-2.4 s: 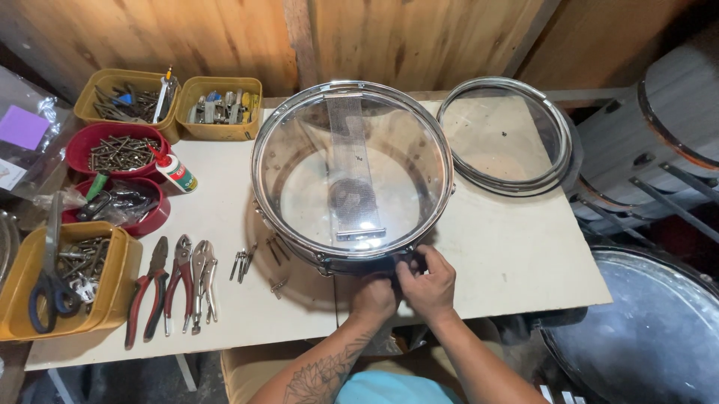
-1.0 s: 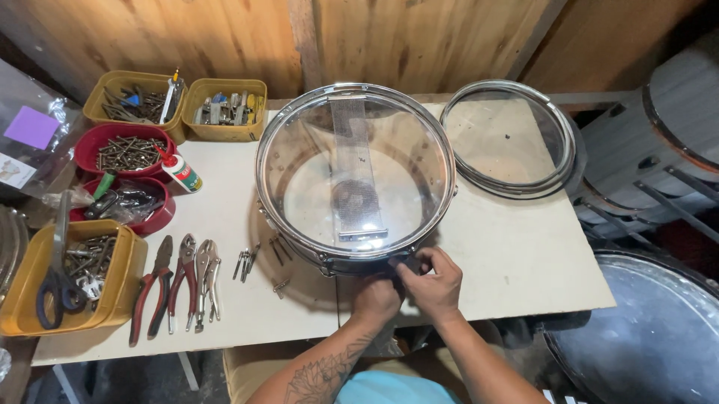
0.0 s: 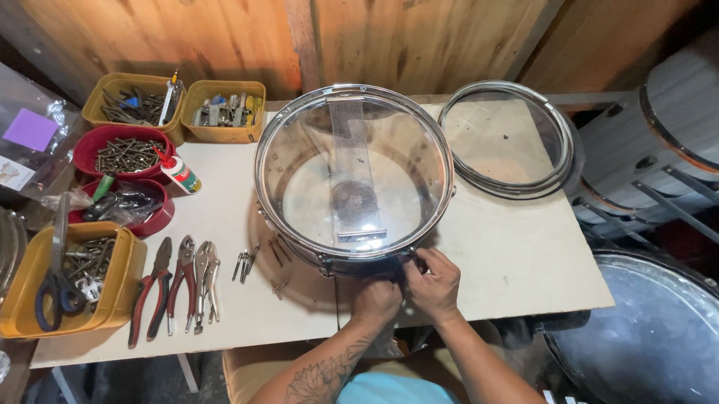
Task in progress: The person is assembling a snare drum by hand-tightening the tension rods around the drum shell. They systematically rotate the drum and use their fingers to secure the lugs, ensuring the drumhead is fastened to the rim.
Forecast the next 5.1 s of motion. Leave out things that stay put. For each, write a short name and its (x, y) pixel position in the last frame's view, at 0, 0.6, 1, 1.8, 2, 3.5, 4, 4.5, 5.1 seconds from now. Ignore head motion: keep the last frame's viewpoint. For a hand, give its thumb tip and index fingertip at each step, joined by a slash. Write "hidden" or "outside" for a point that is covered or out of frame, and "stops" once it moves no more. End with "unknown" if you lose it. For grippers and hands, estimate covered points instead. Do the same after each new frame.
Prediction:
snare drum with clear head: (355, 178) (355, 178) (355, 178) (363, 174) (370, 172) (361, 174) stops
metal tension rod: (275, 254) (275, 254) (275, 254) hidden hidden hidden hidden (258, 232) (352, 220)
left hand: (397, 283)/(390, 295) (398, 282)/(390, 293) (379, 288)/(363, 309) (287, 245)/(288, 229) (271, 218)/(278, 205) (280, 248)/(275, 245) (283, 249)/(278, 242) (268, 241)/(262, 235) (352, 221)/(358, 208)
right hand: (407, 255)/(409, 258) (409, 257)/(410, 259) (442, 249)/(437, 245) (445, 219)/(451, 196) (449, 230)/(455, 209) (419, 264)/(427, 247) (411, 266)/(414, 253) (412, 264)/(414, 256) (413, 263)/(415, 259)

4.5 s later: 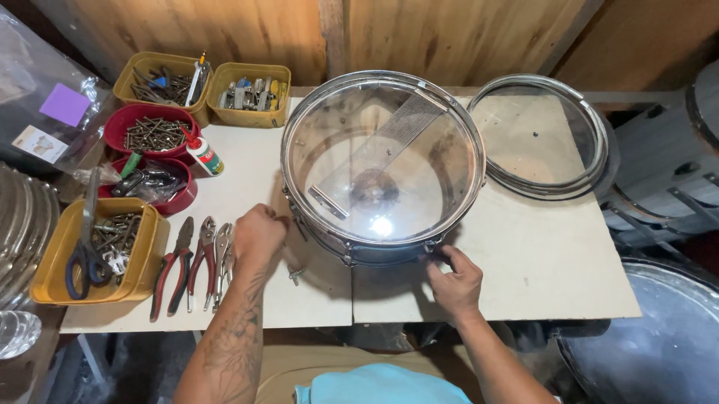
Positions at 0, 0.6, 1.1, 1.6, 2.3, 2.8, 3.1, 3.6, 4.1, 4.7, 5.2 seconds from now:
metal tension rod: (277, 218) (374, 212) (443, 237) (441, 239) (439, 242) stops
left hand: (287, 227)/(280, 221) (376, 213)/(384, 199) (440, 234)/(447, 226) (430, 245)/(430, 241) (433, 247)/(438, 239) (429, 247)/(440, 240) (430, 244)/(439, 241) (430, 245)/(436, 241) (417, 296)/(415, 291) (418, 275)/(412, 285) (417, 274)/(412, 284)

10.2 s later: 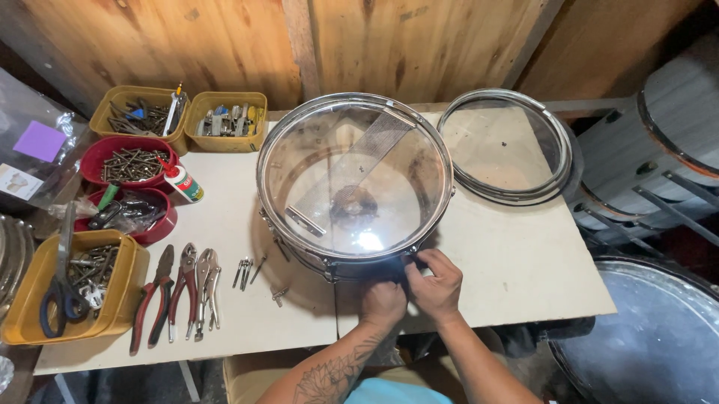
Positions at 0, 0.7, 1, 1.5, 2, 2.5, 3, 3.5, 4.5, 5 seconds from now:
metal tension rod: (283, 251) (283, 251) (283, 251) (283, 251) (283, 251) (283, 251) (283, 251) (283, 251) (275, 242) (292, 284)
left hand: (399, 283)/(396, 294) (399, 284)/(397, 295) (399, 285)/(396, 297) (400, 284)/(397, 295) (397, 286)/(396, 296) (398, 287)/(389, 303) (364, 309)/(356, 301) (320, 292)/(320, 292) (284, 249)/(270, 240) (299, 302)/(293, 297)
right hand: (409, 259)/(411, 260) (410, 260)/(411, 260) (409, 260)/(412, 260) (411, 259)/(409, 259) (409, 260)/(412, 258) (410, 258)/(412, 254) (411, 259)/(412, 254) (420, 256)/(421, 251) (447, 219)/(460, 197) (436, 222)/(444, 202)

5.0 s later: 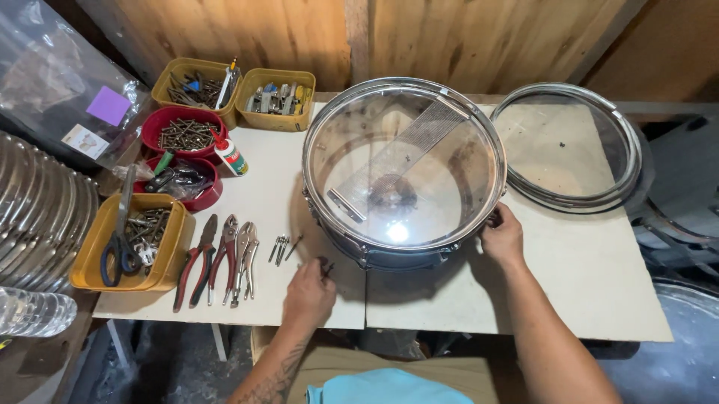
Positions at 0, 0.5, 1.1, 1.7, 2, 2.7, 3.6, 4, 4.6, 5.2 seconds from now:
snare drum with clear head: (404, 172) (403, 175) (404, 195) (403, 182) (402, 175) (413, 180) (430, 183) (429, 181) stops
metal tension rod: (327, 268) (303, 228) (290, 211) (293, 157) (284, 156) (427, 257) (455, 269) (446, 271) (441, 271) (439, 271)
left hand: (330, 285)/(324, 280) (309, 233)/(306, 226) (296, 211)/(294, 206) (302, 159)/(300, 157) (285, 156)/(279, 149) (422, 259)/(422, 248) (440, 266)/(436, 262) (436, 270)/(435, 263) (431, 270)/(430, 260) (412, 271)/(429, 263)
right hand: (477, 221)/(487, 202) (485, 221)/(485, 207) (471, 282)/(470, 270) (432, 298)/(427, 284) (422, 293)/(427, 287) (419, 290)/(439, 298) (426, 282)/(433, 279) stops

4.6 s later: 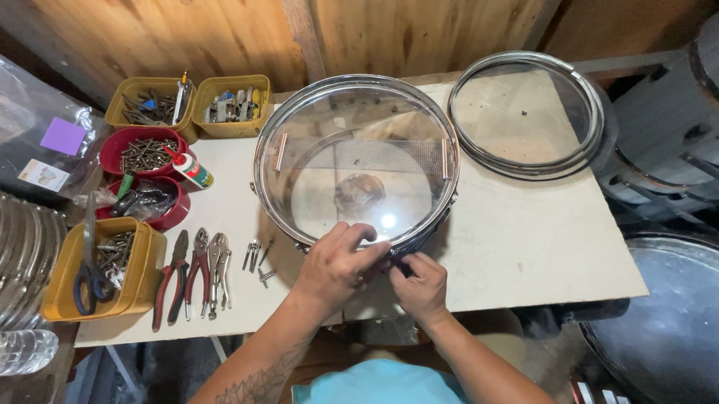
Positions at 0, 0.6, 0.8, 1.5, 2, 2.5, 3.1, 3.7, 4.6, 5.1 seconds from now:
left hand: (387, 257)/(385, 247) (371, 260)/(385, 250) (349, 243)/(355, 236) (298, 234)/(297, 228) (294, 231)/(293, 225) (291, 231)/(290, 225) (288, 231)/(288, 225) (289, 235)/(288, 226) stops

